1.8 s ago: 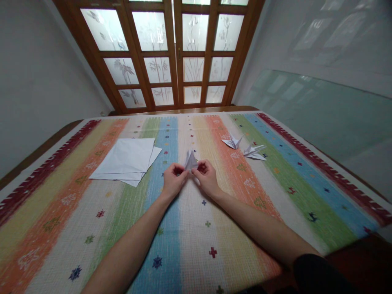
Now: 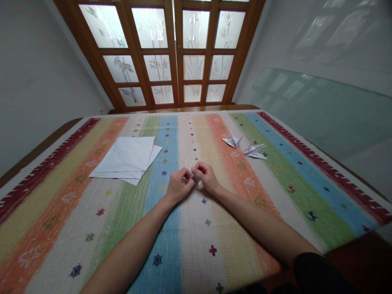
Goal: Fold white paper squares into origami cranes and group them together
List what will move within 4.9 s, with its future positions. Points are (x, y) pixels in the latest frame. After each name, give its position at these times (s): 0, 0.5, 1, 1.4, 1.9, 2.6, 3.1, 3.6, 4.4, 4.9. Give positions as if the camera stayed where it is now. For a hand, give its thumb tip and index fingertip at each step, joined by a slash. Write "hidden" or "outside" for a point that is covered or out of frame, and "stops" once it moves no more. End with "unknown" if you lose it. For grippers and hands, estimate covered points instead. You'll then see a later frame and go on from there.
white origami crane: (194, 176) (192, 174) (194, 174) (192, 174) (189, 161) (190, 157) (183, 159) (181, 171) (188, 179) (189, 179)
left hand: (192, 177)/(189, 180) (193, 178)/(190, 168) (192, 178)/(196, 176) (191, 175)/(193, 176) (176, 161)/(169, 161) (172, 160)/(167, 161) (173, 160)/(165, 156) (182, 162)/(177, 158) (192, 172)/(189, 173) (193, 173)/(191, 172)
right hand: (192, 168)/(196, 174) (192, 168)/(197, 176) (195, 168)/(198, 176) (193, 168)/(195, 175) (205, 154)/(206, 159) (206, 153)/(208, 156) (199, 158)/(203, 162) (188, 171)/(190, 174) (193, 168)/(189, 164) (193, 172)/(192, 174)

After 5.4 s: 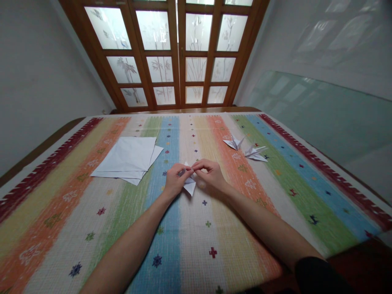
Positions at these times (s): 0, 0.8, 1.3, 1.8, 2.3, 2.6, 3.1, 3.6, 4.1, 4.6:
white origami crane: (189, 180) (189, 179) (211, 152) (235, 148) (236, 152) stops
white paper square: (128, 154) (128, 154) (128, 154) (128, 154) (128, 154) (129, 154) (127, 154) (168, 155) (190, 175) (189, 174)
left hand: (192, 171)/(192, 172) (191, 172)/(187, 172) (187, 168)/(182, 162) (185, 167)/(180, 162) (170, 159)/(165, 154) (154, 166)/(143, 158) (140, 166)/(138, 170) (181, 172)/(178, 179) (210, 196)/(207, 195) (203, 201)/(200, 205)
right hand: (196, 170)/(193, 172) (192, 170)/(193, 169) (219, 147)/(219, 148) (248, 146)/(250, 140) (250, 146)/(256, 140) (241, 157)/(245, 150) (229, 168)/(227, 164) (219, 176)/(218, 166) (211, 187)/(207, 188) (207, 193)/(198, 186)

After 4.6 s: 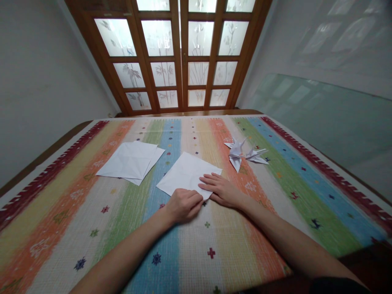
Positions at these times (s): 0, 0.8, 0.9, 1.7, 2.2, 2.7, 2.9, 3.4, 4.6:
white paper square: (189, 175) (192, 173) (191, 174) (192, 182) (195, 168) (193, 180) (193, 177) (193, 179) (194, 173)
left hand: (202, 202)/(200, 206) (189, 201)/(189, 185) (185, 197)/(191, 187) (176, 192)/(181, 192) (171, 177)/(172, 178) (180, 184)/(175, 166) (191, 200)/(190, 181) (185, 199)/(189, 184) (188, 191)/(187, 174)
right hand: (207, 194)/(198, 188) (208, 188)/(203, 185) (206, 193)/(202, 188) (214, 189)/(206, 184) (217, 175)/(215, 172) (215, 178)/(214, 166) (214, 177)/(216, 164) (217, 174)/(212, 161) (208, 185)/(203, 171)

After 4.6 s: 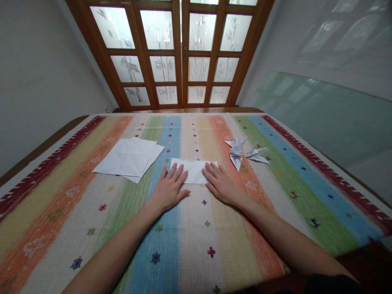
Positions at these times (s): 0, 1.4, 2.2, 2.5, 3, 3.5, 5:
white paper square: (194, 171) (195, 172) (191, 169) (187, 168) (186, 166) (187, 165) (194, 170)
left hand: (188, 189)/(187, 172) (189, 178)/(180, 162) (197, 190)/(195, 178) (193, 184)/(192, 185) (189, 177)/(195, 169) (191, 182)/(190, 181) (188, 181)/(198, 175)
right hand: (207, 183)/(202, 169) (206, 186)/(208, 165) (208, 185)/(201, 184) (208, 184)/(202, 177) (211, 173)/(209, 173) (216, 171)/(213, 168) (207, 172)/(204, 163)

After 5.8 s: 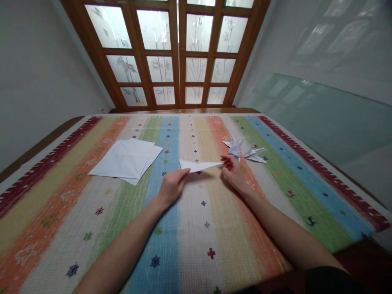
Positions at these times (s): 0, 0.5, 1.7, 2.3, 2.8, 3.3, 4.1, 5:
white paper square: (197, 167) (192, 169) (190, 168) (200, 172) (192, 178) (191, 179) (194, 180) (194, 175)
left hand: (187, 176)/(190, 172) (182, 167)/(176, 159) (198, 183)/(182, 156) (201, 189)/(192, 162) (183, 174)/(186, 163) (178, 181)/(185, 183) (197, 199)/(198, 171) (194, 195)/(191, 163)
right hand: (220, 166)/(218, 157) (193, 171)/(192, 168) (193, 170)/(192, 168) (196, 169)/(216, 151) (200, 169)/(193, 166) (207, 183)/(196, 179) (209, 185)/(204, 184) (203, 163)/(196, 161)

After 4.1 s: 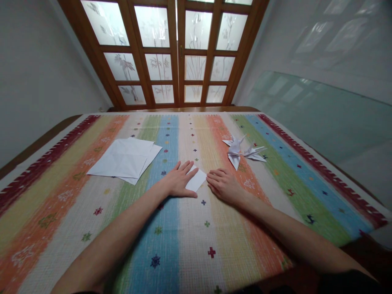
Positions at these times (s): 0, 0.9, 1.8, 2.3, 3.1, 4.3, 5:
white paper square: (194, 179) (195, 174) (191, 168) (192, 169) stops
left hand: (198, 198)/(199, 170) (194, 194)/(191, 162) (187, 180)/(187, 178) (192, 181)/(188, 173) (190, 179)/(183, 156) (188, 174)/(184, 158) (184, 171)/(183, 159)
right hand: (209, 185)/(205, 183) (203, 162)/(196, 160) (208, 175)/(205, 175) (189, 180)/(187, 177) (197, 187)/(188, 171) (198, 182)/(198, 183) (201, 184)/(194, 182)

